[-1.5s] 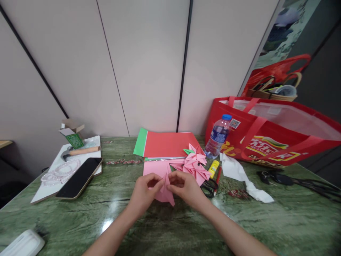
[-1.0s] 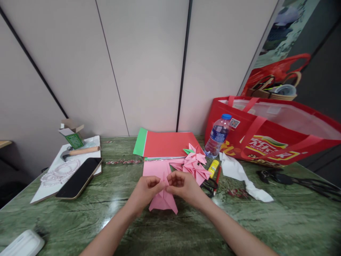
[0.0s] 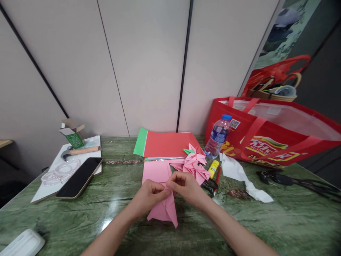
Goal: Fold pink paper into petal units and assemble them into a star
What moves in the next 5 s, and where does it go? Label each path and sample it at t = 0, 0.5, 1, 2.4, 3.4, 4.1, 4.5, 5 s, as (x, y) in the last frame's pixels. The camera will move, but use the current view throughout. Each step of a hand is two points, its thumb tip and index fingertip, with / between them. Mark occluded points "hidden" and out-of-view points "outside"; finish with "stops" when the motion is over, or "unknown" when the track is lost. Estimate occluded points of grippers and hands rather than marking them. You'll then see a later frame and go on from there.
folded pink paper petal: (165, 207) (165, 210) (165, 212) (170, 202) (172, 197) (171, 194) (171, 196) (170, 206)
left hand: (171, 190)/(156, 199) (174, 195)/(159, 204) (174, 195)/(155, 201) (163, 179)/(161, 184) (164, 183)/(162, 182) (162, 183)/(159, 186) (164, 181)/(160, 180) (166, 182)/(161, 183)
right hand: (165, 183)/(171, 188) (164, 190)/(172, 194) (165, 181)/(175, 190) (165, 187)/(168, 191) (166, 189)/(167, 188) (168, 190)/(169, 190) (167, 192)/(174, 196) (165, 194)/(178, 199)

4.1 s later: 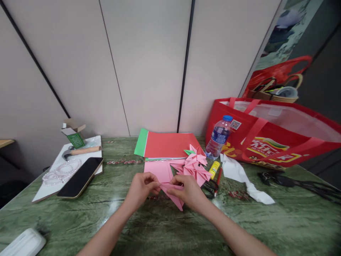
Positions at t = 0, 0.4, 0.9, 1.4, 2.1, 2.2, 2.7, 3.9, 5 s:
folded pink paper petal: (172, 195) (172, 196) (171, 207) (170, 206) (170, 207) (170, 207) (170, 208) (170, 211) (163, 195)
left hand: (163, 184)/(160, 186) (165, 182)/(161, 180) (167, 183)/(162, 183) (167, 184)/(164, 187) (166, 184)/(164, 189) (166, 185)/(164, 189) (166, 185)/(165, 189) (169, 187)/(165, 192) (164, 176)/(154, 189)
right hand: (169, 190)/(169, 190) (168, 193)/(175, 196) (165, 195)/(179, 200) (166, 194)/(175, 203) (166, 196)/(177, 203) (167, 196)/(176, 203) (166, 197)/(175, 204) (163, 198)/(176, 205) (164, 186)/(175, 196)

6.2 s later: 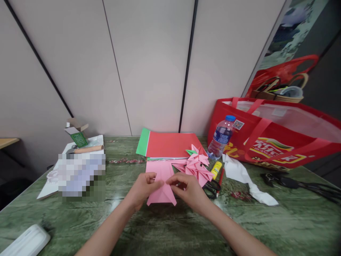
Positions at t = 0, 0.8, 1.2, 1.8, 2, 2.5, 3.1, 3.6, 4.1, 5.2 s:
folded pink paper petal: (162, 193) (162, 193) (161, 195) (161, 197) (161, 196) (164, 189) (164, 187) (167, 182) (166, 182) (164, 201)
left hand: (167, 181)/(156, 186) (169, 187)/(160, 187) (170, 192)/(157, 190) (172, 192)/(164, 191) (172, 191)/(163, 190) (170, 195)/(171, 190) (173, 186)/(172, 188) (177, 198)/(175, 188) (176, 191)/(172, 189) (97, 166)/(87, 163)
right hand: (172, 186)/(165, 185) (172, 188)/(167, 185) (171, 190)/(168, 186) (169, 192)/(170, 189) (168, 191)/(171, 188) (170, 186)/(176, 184) (172, 182)/(171, 180) (172, 184)/(171, 179) (169, 187)/(172, 184) (170, 196)/(165, 195)

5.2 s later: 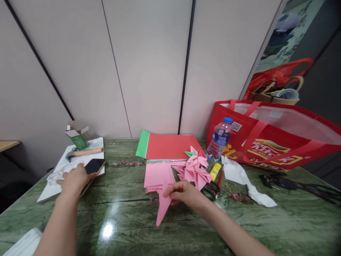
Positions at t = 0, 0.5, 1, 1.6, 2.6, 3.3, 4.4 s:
folded pink paper petal: (164, 203) (164, 203) (164, 202) (164, 186) (166, 192) (164, 188) (162, 190)
left hand: (97, 169)/(88, 166) (73, 170)/(57, 170) (97, 161)/(87, 160) (167, 176)/(172, 176) (167, 185)/(169, 174) (165, 183)/(166, 173) (171, 190)/(173, 184)
right hand: (170, 198)/(165, 196) (169, 197)/(165, 197) (168, 197)/(165, 197) (171, 181)/(168, 177) (170, 193)/(168, 180) (175, 178)/(172, 176) (170, 185)/(170, 177)

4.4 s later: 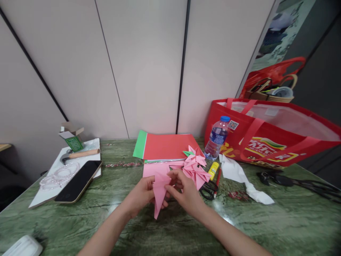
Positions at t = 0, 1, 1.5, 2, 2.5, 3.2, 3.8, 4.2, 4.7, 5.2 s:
folded pink paper petal: (160, 191) (168, 189) (168, 186) (172, 194) (170, 201) (171, 204) (169, 203) (166, 204) (165, 203) (168, 190)
left hand: (168, 191)/(171, 185) (169, 185)/(164, 192) (164, 183)/(162, 170) (162, 184)/(165, 181) (164, 186)/(170, 183) (165, 191)/(168, 186) (165, 188)/(169, 189) (167, 188)/(167, 191) (167, 187)/(169, 195) (168, 190)/(171, 189)
right hand: (167, 187)/(167, 178) (171, 185)/(165, 177) (168, 181)/(168, 176) (169, 186)/(168, 182) (169, 191)/(170, 187) (169, 189)/(169, 183) (171, 187)/(171, 187) (168, 190)/(167, 186) (169, 188)/(169, 188) (171, 183)/(171, 185)

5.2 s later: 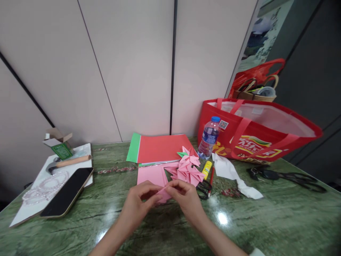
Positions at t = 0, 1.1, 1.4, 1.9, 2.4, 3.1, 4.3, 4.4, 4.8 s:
folded pink paper petal: (163, 196) (162, 198) (162, 198) (161, 201) (163, 189) (161, 189) (162, 199) (162, 200) (163, 203)
left hand: (163, 195)/(165, 194) (160, 194)/(165, 194) (162, 195)/(164, 199) (161, 196)/(163, 203) (159, 197)/(165, 195) (161, 191)/(160, 194) (161, 206)/(162, 206) (160, 206)/(161, 208) (160, 210)/(163, 214)
right hand: (166, 188)/(165, 190) (164, 191)/(164, 194) (164, 192)/(165, 196) (162, 195)/(166, 202) (168, 188)/(169, 176) (165, 193)/(168, 173) (160, 197)/(165, 200) (161, 195)/(165, 200) (162, 193)/(169, 202)

